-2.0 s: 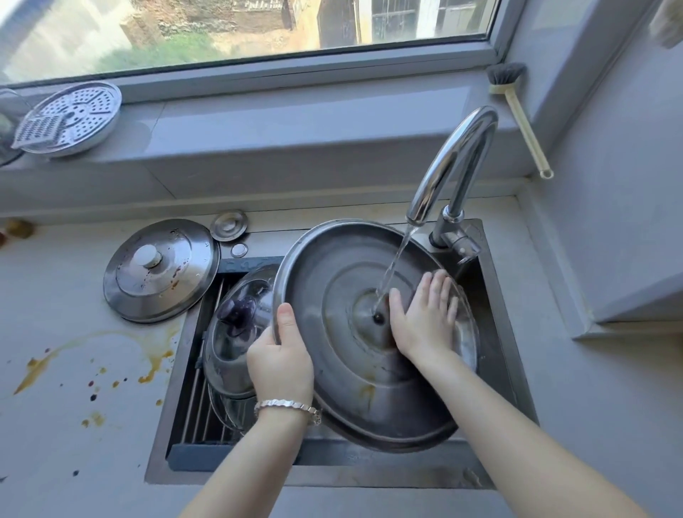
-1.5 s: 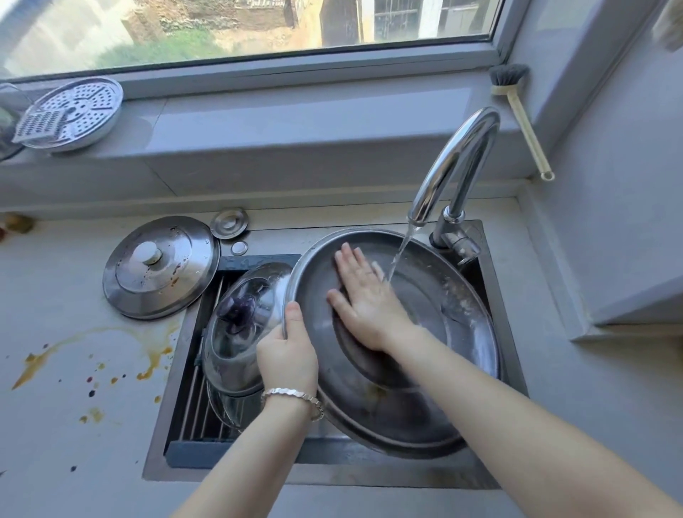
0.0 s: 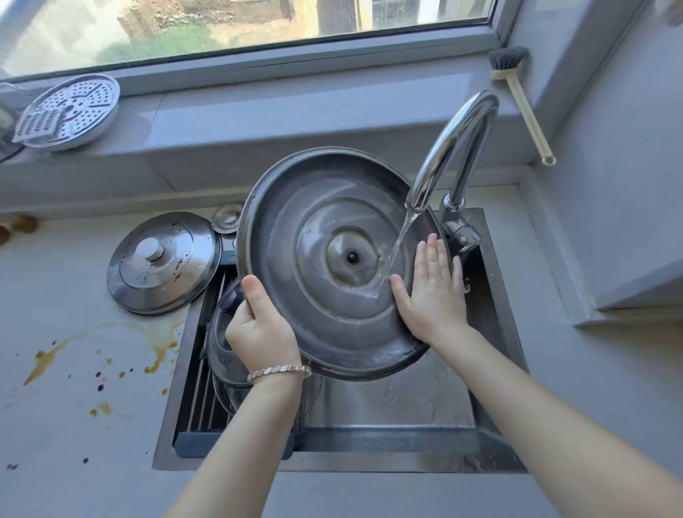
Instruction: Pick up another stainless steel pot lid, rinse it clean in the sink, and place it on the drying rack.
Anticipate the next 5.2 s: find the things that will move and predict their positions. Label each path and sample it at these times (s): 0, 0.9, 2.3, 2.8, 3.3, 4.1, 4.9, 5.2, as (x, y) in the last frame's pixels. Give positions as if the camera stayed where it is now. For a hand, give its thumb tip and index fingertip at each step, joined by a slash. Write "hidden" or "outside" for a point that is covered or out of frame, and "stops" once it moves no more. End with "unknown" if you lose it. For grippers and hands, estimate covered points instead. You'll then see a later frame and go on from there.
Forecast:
large steel lid with black knob: (344, 262) (437, 329) (415, 337) (425, 348) (457, 375) (393, 317) (391, 326) (396, 334)
left hand: (243, 275)/(262, 328) (317, 315)/(340, 341) (300, 315)/(322, 345) (310, 325)/(328, 358) (328, 329)/(340, 360) (371, 294)/(383, 322) (324, 258)/(347, 286) (313, 266)/(333, 294)
right hand: (395, 274)/(425, 238) (370, 378)/(350, 323) (365, 391)/(337, 371) (373, 403)/(356, 395) (345, 326)/(339, 284) (428, 335)/(422, 340) (349, 269)/(369, 233) (371, 233)/(388, 213)

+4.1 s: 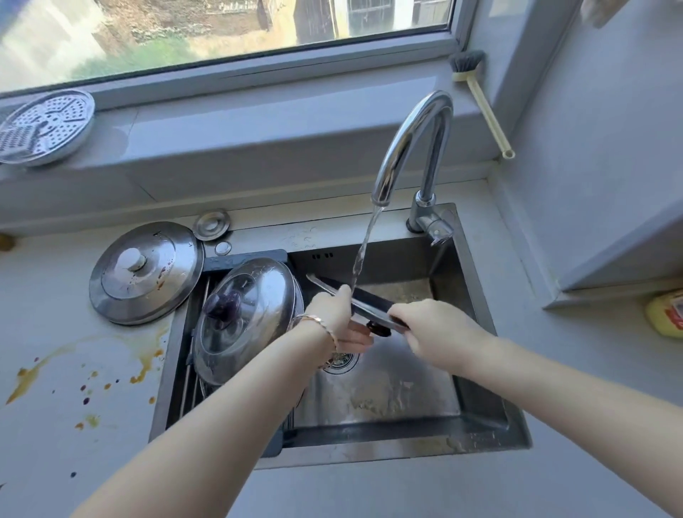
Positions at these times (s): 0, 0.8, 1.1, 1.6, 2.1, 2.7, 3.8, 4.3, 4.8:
large steel lid with black knob: (368, 308) (366, 315) (371, 323) (363, 321) (374, 317) (354, 293) (315, 258) (310, 271) (311, 275)
left hand: (347, 288)/(360, 313) (298, 254)/(323, 281) (288, 262)/(310, 289) (288, 266)/(312, 309) (298, 257)/(325, 294) (293, 260)/(296, 315) (214, 253)/(258, 278) (215, 275)/(241, 292) (210, 280)/(258, 296)
right hand: (401, 322)/(397, 327) (323, 263)/(342, 230) (344, 230)/(360, 211) (339, 243)/(356, 220) (318, 259)/(330, 225) (383, 208)/(390, 226) (287, 311)/(280, 275) (360, 264)/(385, 255) (372, 268)/(386, 254)

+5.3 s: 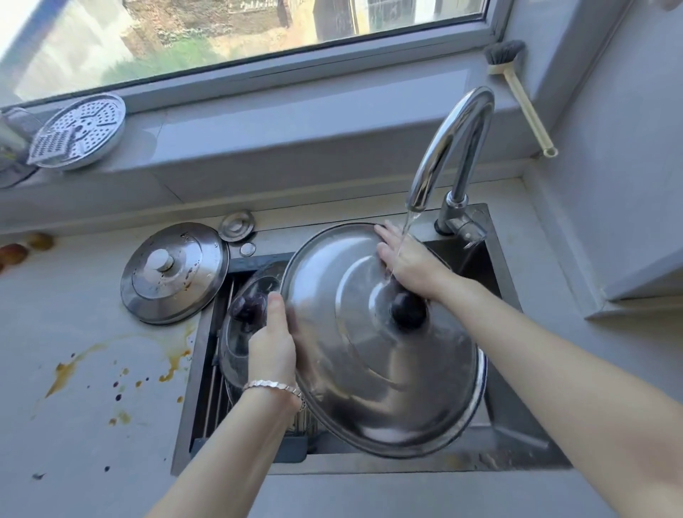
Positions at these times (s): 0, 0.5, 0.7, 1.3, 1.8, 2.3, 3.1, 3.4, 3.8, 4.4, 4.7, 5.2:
large steel lid with black knob: (384, 335) (385, 329) (390, 339) (436, 341) (418, 336) (406, 363) (435, 362) (420, 353) (406, 324) (397, 336) (388, 321) (391, 328)
left hand: (272, 287)/(299, 320) (286, 287)/(315, 323) (289, 298)/(316, 329) (348, 340)/(380, 358) (349, 358)/(351, 367) (381, 357)/(378, 350) (366, 372)/(375, 390) (353, 342)/(352, 338) (347, 352)/(344, 344) (345, 320)/(341, 337) (341, 299)/(344, 313) (345, 296)/(350, 300)
right hand: (376, 245)/(375, 226) (374, 269)/(384, 244) (460, 296)/(460, 318) (514, 300)/(514, 295) (482, 297)/(497, 284) (446, 322)/(443, 311) (510, 337)/(505, 343) (480, 357)/(479, 368) (466, 322)/(477, 319) (460, 346)/(467, 346) (453, 250)/(455, 249) (396, 303)/(390, 298)

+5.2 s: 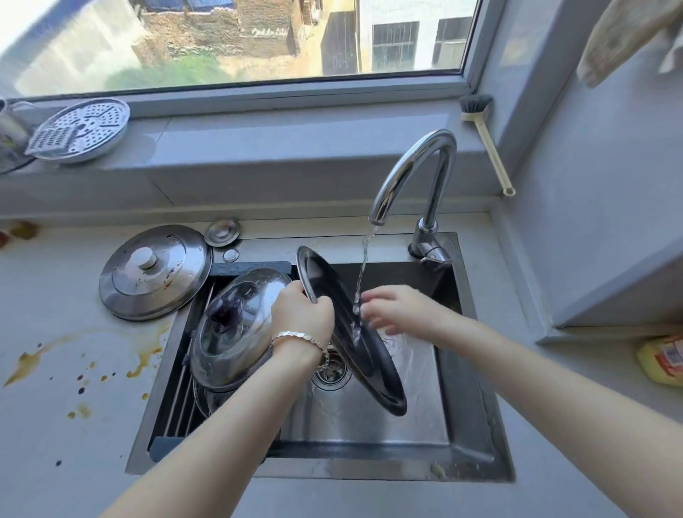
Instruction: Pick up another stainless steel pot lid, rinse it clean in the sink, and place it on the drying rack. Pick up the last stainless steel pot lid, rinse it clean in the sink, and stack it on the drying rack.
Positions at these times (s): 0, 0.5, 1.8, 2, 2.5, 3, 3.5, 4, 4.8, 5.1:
large steel lid with black knob: (353, 331) (387, 351) (220, 351) (229, 355) (227, 356) (215, 365) stops
small steel lid with white knob: (156, 271) (156, 271) (156, 271) (156, 271) (156, 271) (155, 271) (155, 239) (343, 314) (370, 340) (361, 316)
left hand: (315, 300)/(318, 304) (334, 317)/(320, 303) (171, 365)/(177, 362) (178, 372)/(184, 366) (172, 367)/(173, 372) (141, 263)/(136, 246) (137, 212)/(134, 207) (298, 272)/(292, 276) (336, 316)/(340, 333) (301, 287)/(311, 289)
right hand: (360, 309)/(356, 306) (387, 312)/(375, 312) (251, 288)/(254, 307) (271, 298)/(264, 308) (266, 304)/(302, 277) (221, 282)/(226, 265) (238, 272)/(233, 264) (344, 243)/(346, 255) (381, 268)/(377, 295) (417, 250)/(424, 267)

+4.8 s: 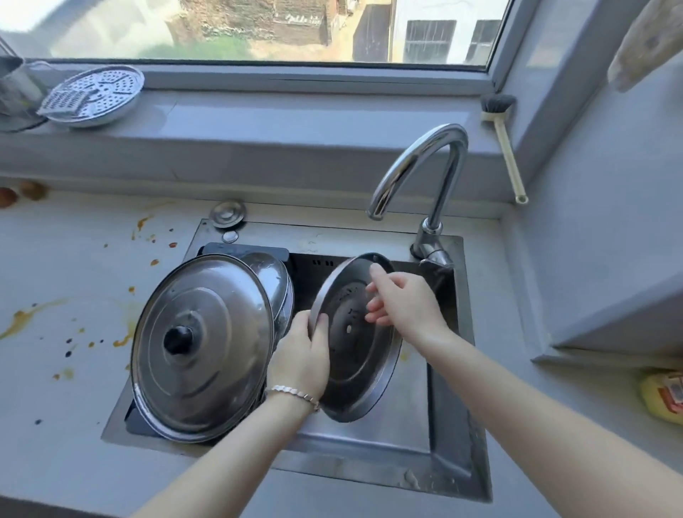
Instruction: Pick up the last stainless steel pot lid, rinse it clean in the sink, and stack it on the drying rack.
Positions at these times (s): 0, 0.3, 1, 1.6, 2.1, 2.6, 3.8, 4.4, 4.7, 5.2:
small steel lid with white knob: (356, 336) (351, 308) (355, 305) (366, 303) (361, 300) (350, 299) (349, 293) (336, 305) (324, 311) (362, 314)
left hand: (321, 308)/(324, 326) (289, 274)/(301, 278) (292, 266)/(302, 267) (305, 267)/(310, 282) (287, 272)/(301, 269) (278, 272)/(292, 282) (282, 271)/(299, 276) (309, 268)/(305, 257) (299, 278)/(293, 266) (286, 277)/(292, 300)
right hand: (374, 264)/(366, 291) (418, 250)/(423, 269) (430, 267)/(428, 271) (335, 282)/(355, 256) (298, 305)/(297, 264) (318, 297)/(327, 258) (280, 284)/(289, 250) (364, 340)/(354, 332) (373, 336)/(372, 333) (327, 262)/(356, 243)

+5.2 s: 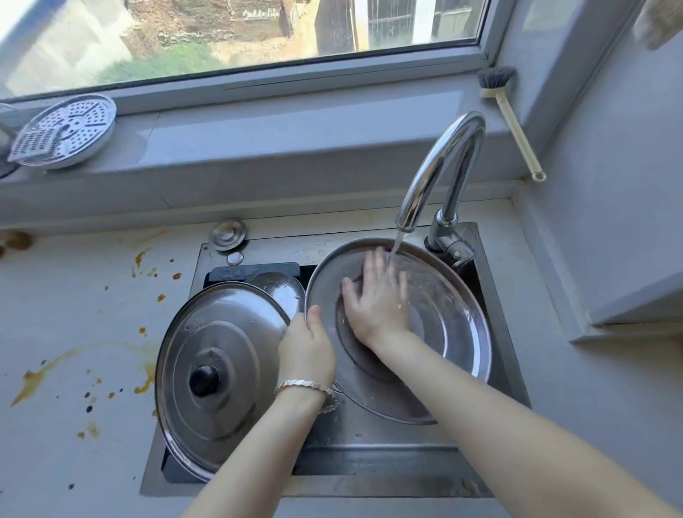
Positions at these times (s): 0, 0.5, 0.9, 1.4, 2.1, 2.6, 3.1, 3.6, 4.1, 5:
small steel lid with white knob: (397, 329) (405, 323) (387, 305) (373, 275) (407, 362) (391, 326) (389, 333) (369, 318) (372, 313) (348, 286)
left hand: (310, 301)/(318, 323) (307, 297)/(324, 315) (299, 290)/(317, 320) (276, 282)/(298, 305) (350, 323)/(329, 349) (337, 283)/(363, 312) (326, 293)/(350, 323) (333, 272)/(357, 314) (342, 270)/(350, 315) (270, 267)/(303, 277)
right hand: (347, 276)/(373, 249) (328, 334)/(323, 279) (401, 278)/(433, 249) (342, 368)/(309, 337) (438, 367)/(423, 344) (383, 250)/(387, 230) (371, 235)/(386, 224) (346, 260)/(360, 230) (356, 243)/(360, 250) (335, 304)/(338, 257)

